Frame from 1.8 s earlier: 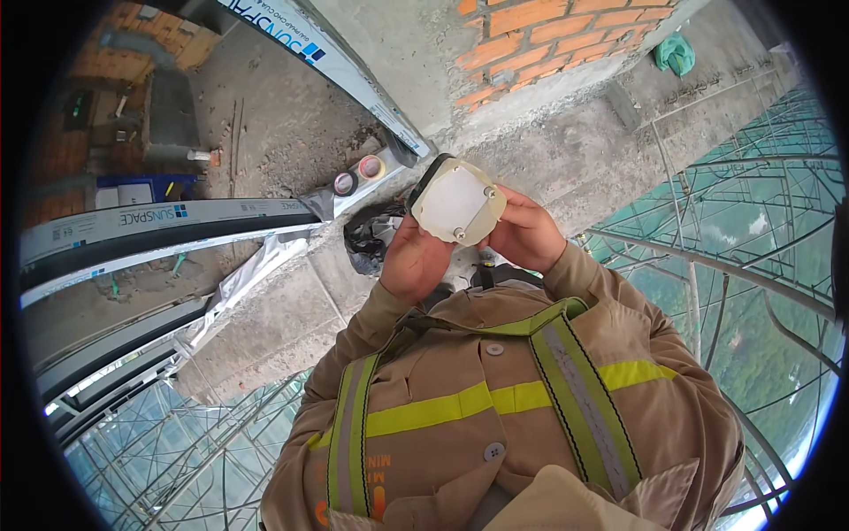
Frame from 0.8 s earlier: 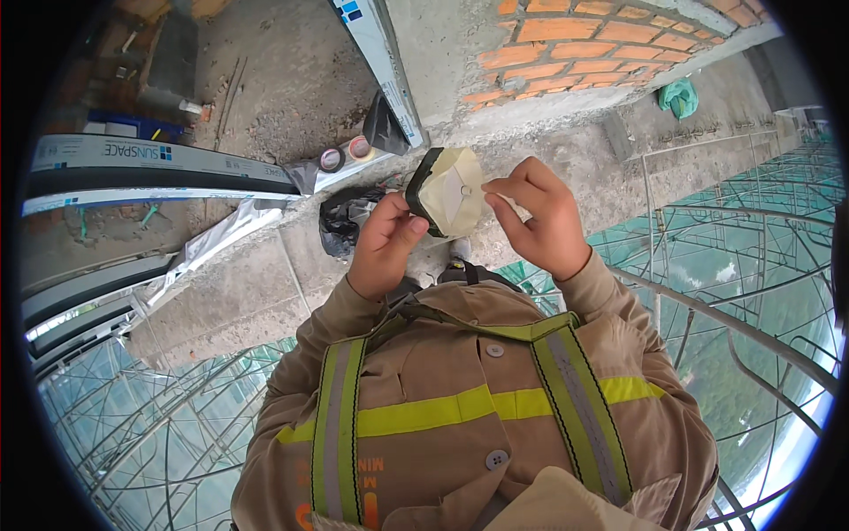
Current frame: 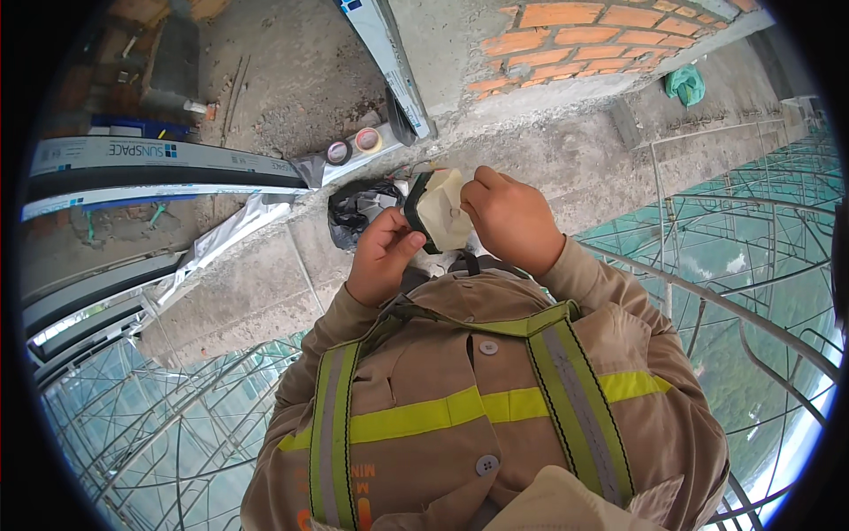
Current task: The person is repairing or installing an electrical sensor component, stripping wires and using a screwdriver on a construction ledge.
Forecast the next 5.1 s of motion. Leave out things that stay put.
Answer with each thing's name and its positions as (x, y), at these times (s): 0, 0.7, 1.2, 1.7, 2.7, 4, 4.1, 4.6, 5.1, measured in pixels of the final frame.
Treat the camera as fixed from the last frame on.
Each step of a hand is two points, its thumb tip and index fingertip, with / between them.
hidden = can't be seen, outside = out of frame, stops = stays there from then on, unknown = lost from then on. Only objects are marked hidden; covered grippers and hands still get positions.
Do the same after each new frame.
square fixture wrapped in masking tape: (439, 210) (418, 206) (351, 222) (337, 250) (388, 203) (414, 184) (414, 185) stops
yellow and red screwdriver: (439, 173) (439, 173) (439, 173) (439, 173) (439, 173) (455, 165) (454, 165) (448, 167) (442, 170)
left hand: (419, 236)/(414, 234) (389, 234)/(394, 219) (323, 252)/(339, 215) (310, 267)/(322, 251) (371, 206)/(376, 201) (397, 182)/(409, 172) (398, 184)/(409, 174) stops
right hand: (471, 209)/(476, 202) (459, 204)/(470, 208) (455, 186)/(463, 203) (466, 258)/(469, 259) (455, 209)/(455, 205) (457, 176)/(457, 162) (455, 175)/(457, 164) (450, 169)/(452, 154) (449, 178)/(445, 167)

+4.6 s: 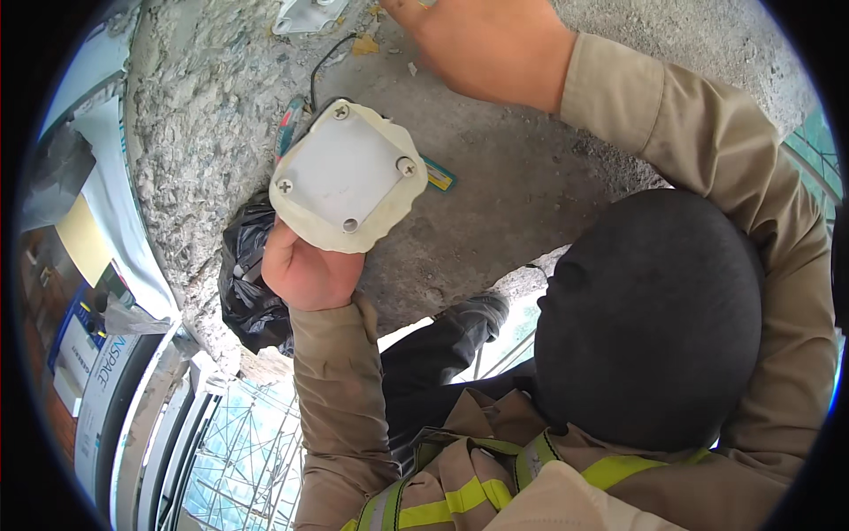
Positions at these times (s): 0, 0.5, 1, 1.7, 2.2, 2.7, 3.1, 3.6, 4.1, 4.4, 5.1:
square fixture wrapped in masking tape: (348, 174) (339, 190) (312, 181) (323, 115) (329, 94) (354, 39) (350, 18) stops
yellow and red screwdriver: (422, 29) (394, 52) (412, 86) (460, 62) (477, 40) (496, 40) (473, 33) (468, 35) (469, 17) (461, 20) (461, 22)
left hand: (280, 214)/(305, 148) (276, 238)/(291, 168) (263, 232)/(274, 165) (272, 178)/(275, 106) (274, 149)/(279, 85) (304, 81)/(310, 51) (305, 50)/(308, 23) (301, 46)/(308, 22) (288, 35)/(316, 22) (288, 19)/(314, 14) (288, 24)/(319, 14)
right hand: (434, 31)/outside (442, 75)/(402, 35) (453, 103)/(388, 41) (559, 96)/(458, 40) (557, 77)/(454, 15) (514, 60)/(473, 38) (487, 49)/(452, 23) (481, 29)/(455, 25) (476, 24)/(480, 52) (462, 30)/(462, 40) (448, 19)/(475, 29)

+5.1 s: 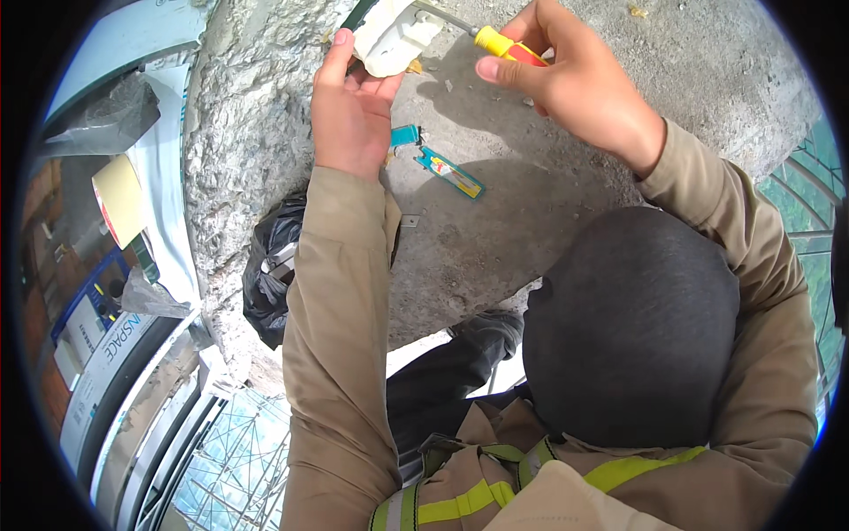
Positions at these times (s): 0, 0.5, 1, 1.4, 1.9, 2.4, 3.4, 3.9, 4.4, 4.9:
yellow and red screwdriver: (495, 44) (497, 43) (494, 43) (494, 47) (497, 47) (498, 43) (489, 44) (522, 65) (516, 61) (514, 55)
left hand: (341, 34)/(367, 30) (342, 33)/(370, 23) (342, 33)/(370, 27) (348, 32)/(374, 27) (344, 32)/(373, 27) (347, 31)/(379, 25) (338, 26)/(375, 11) (336, 29)/(376, 15) (347, 20)/(377, 10) (344, 36)/(373, 29)
right hand: (483, 41)/(504, 51) (500, 30)/(507, 65) (492, 41)/(509, 54) (487, 49)/(491, 63) (489, 67)/(498, 56) (502, 37)/(495, 65) (505, 28)/(470, 54) (531, 53)/(512, 62) (522, 45)/(507, 60) (519, 50)/(515, 58)

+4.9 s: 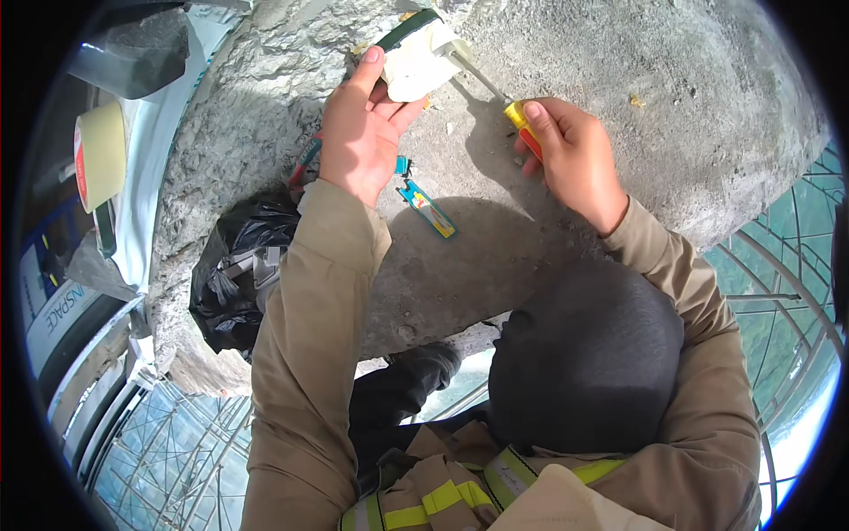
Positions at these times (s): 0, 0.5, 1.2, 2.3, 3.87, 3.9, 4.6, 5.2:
yellow and red screwdriver: (516, 114) (522, 105) (519, 110) (528, 107) (500, 142) (498, 139) (455, 140) (444, 145)
left hand: (371, 52)/(395, 52) (381, 61)/(399, 65) (310, 403)/(306, 389) (304, 392)/(296, 386) (314, 370)/(308, 369) (313, 369)/(308, 368) (330, 337)/(326, 345) (394, 96)/(364, 96)
right hand: (523, 112)/(514, 116) (519, 118)/(523, 100) (537, 97)/(508, 95) (531, 106)/(534, 96) (514, 125)/(497, 149) (506, 130)/(490, 154) (465, 138)/(467, 164) (448, 114)/(442, 157)

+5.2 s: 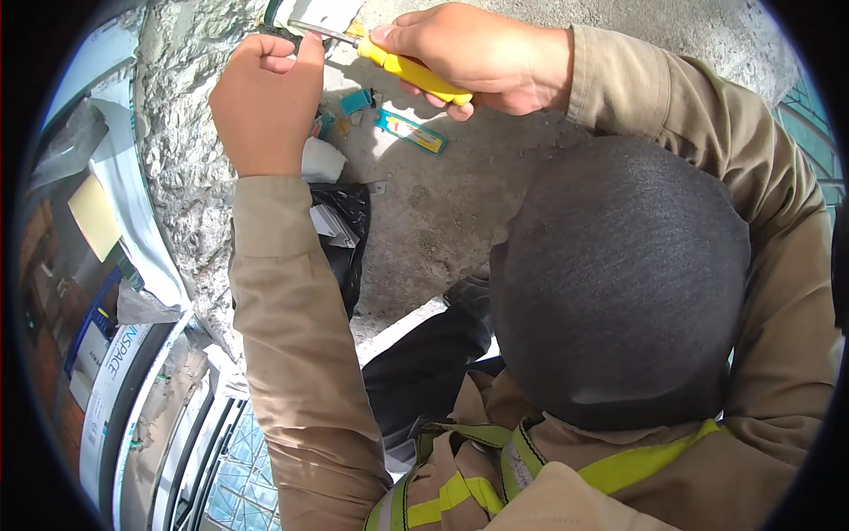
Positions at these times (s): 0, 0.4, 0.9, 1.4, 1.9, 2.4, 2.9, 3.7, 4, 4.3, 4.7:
yellow and red screwdriver: (379, 56) (381, 41) (397, 40) (429, 26) (427, 15) (430, 13) (417, 12) (409, 6) (409, 14) (406, 28) (448, 13)
left hand: (314, 38)/(290, 53) (315, 24)/(310, 37) (331, 23)/(329, 32) (336, 13)/(339, 21) (336, 13)/(337, 22) (350, 39)/(352, 40) (365, 50)/(362, 49) (390, 26)/(412, 19) (370, 11)/(410, 1) (380, 6)/(413, 2) (399, 3)/outside
right hand: (365, 25)/(385, 68) (367, 34)/(403, 57) (384, 34)/(417, 45) (428, 25)/(440, 20) outside/(428, 16) (429, 18)/(432, 16) outside/(407, 29) (412, 11)/(429, 10) outside/(419, 5) (401, 11)/outside outside/(456, 11)

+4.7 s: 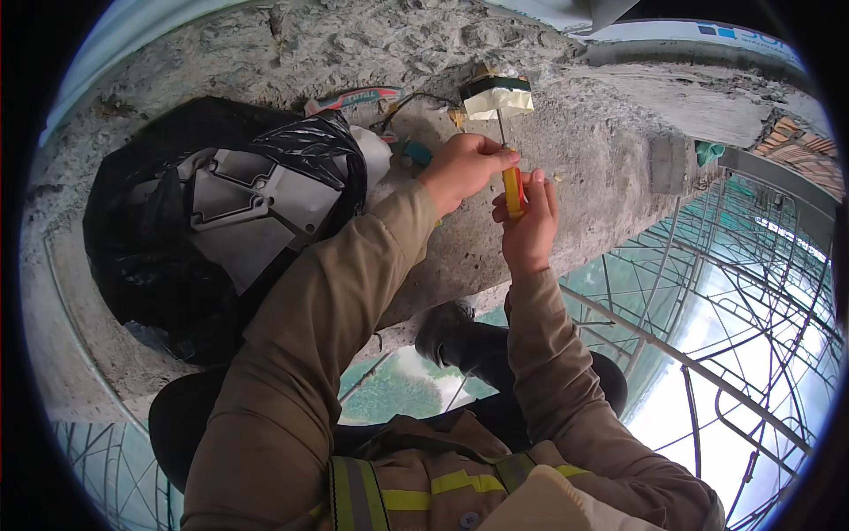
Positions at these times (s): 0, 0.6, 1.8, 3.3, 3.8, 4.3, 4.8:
left hand: (518, 155)/(511, 160) (521, 149)/(521, 157) (507, 145)/(518, 155) (508, 149)/(505, 141) (510, 150)/(508, 139) stops
right hand: (530, 174)/(512, 173) (523, 172)/(511, 172) (521, 162)/(498, 169) (518, 159)/(495, 166) (517, 160)/(498, 164) (511, 164)/(514, 160) (516, 166)/(513, 165)

